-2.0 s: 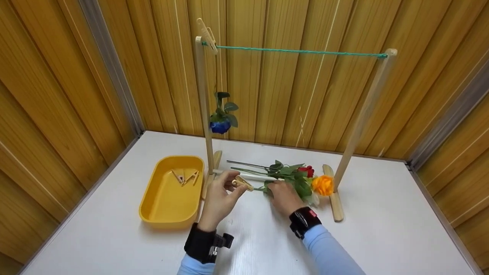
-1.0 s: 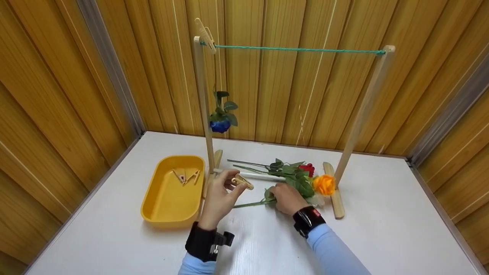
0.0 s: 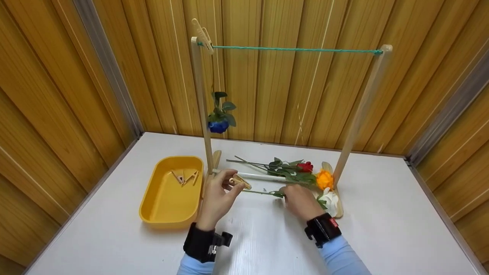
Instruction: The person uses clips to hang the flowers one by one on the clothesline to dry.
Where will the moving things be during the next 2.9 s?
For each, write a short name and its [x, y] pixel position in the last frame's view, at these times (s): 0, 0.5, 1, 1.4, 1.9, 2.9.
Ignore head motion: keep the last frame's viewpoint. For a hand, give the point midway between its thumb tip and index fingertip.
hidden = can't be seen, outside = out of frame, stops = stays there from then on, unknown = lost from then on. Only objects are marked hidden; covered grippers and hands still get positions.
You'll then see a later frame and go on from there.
white rose: [303, 199] [302, 213] [302, 214] [303, 214] [302, 217] [306, 209]
right hand: [288, 201] [289, 215] [288, 215] [273, 214] [268, 219] [272, 194]

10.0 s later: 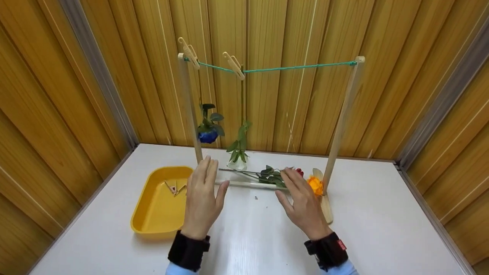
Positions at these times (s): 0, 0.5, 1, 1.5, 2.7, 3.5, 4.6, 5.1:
wooden clothespin: [183, 189] [183, 189] [183, 189] [183, 189] hidden hidden hidden [229, 179]
left hand: [227, 174] [241, 192] [242, 196] [226, 198] [189, 185] [190, 189] [193, 183] [229, 186]
right hand: [284, 185] [286, 199] [277, 203] [256, 203] [234, 187] [225, 194] [239, 192] [253, 187]

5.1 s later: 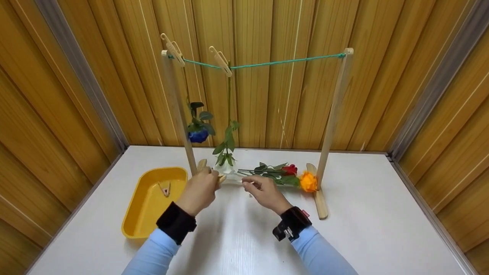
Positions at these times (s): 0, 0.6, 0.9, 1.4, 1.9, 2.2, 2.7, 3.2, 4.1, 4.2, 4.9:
orange rose: [279, 178] [279, 178] [279, 178] [279, 178] [279, 178] [279, 178] [273, 178] [274, 180] [276, 188] [276, 191] [279, 209]
wooden clothespin: [221, 179] [252, 200] [252, 202] [252, 202] [250, 202] [249, 201] [247, 200] [245, 200] stops
left hand: [222, 185] [253, 204] [258, 203] [254, 207] [253, 206] [250, 205] [248, 205] [247, 205] [245, 203] stops
right hand: [246, 185] [259, 198] [262, 202] [263, 202] [262, 202] [269, 188] [275, 184] [279, 183] [279, 190] [279, 193] [283, 212]

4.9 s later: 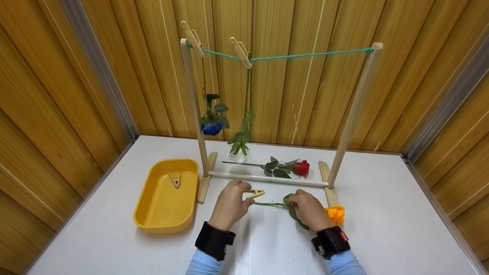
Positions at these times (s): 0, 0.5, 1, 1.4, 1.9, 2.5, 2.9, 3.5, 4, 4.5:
orange rose: [294, 207] [297, 209] [296, 210] [297, 211] [299, 212] [308, 215] [314, 210] [315, 193] [317, 187] [317, 171]
wooden clothespin: [254, 193] [254, 193] [253, 191] [251, 191] [251, 190] [250, 189] [250, 184] [252, 179] [257, 152] [270, 113]
left hand: [256, 198] [255, 197] [252, 196] [252, 195] [251, 195] [251, 194] [252, 191] [254, 183] [262, 154] [277, 114]
right hand: [294, 209] [298, 210] [281, 211] [277, 219] [276, 218] [283, 204] [288, 193] [291, 173] [295, 158] [298, 147]

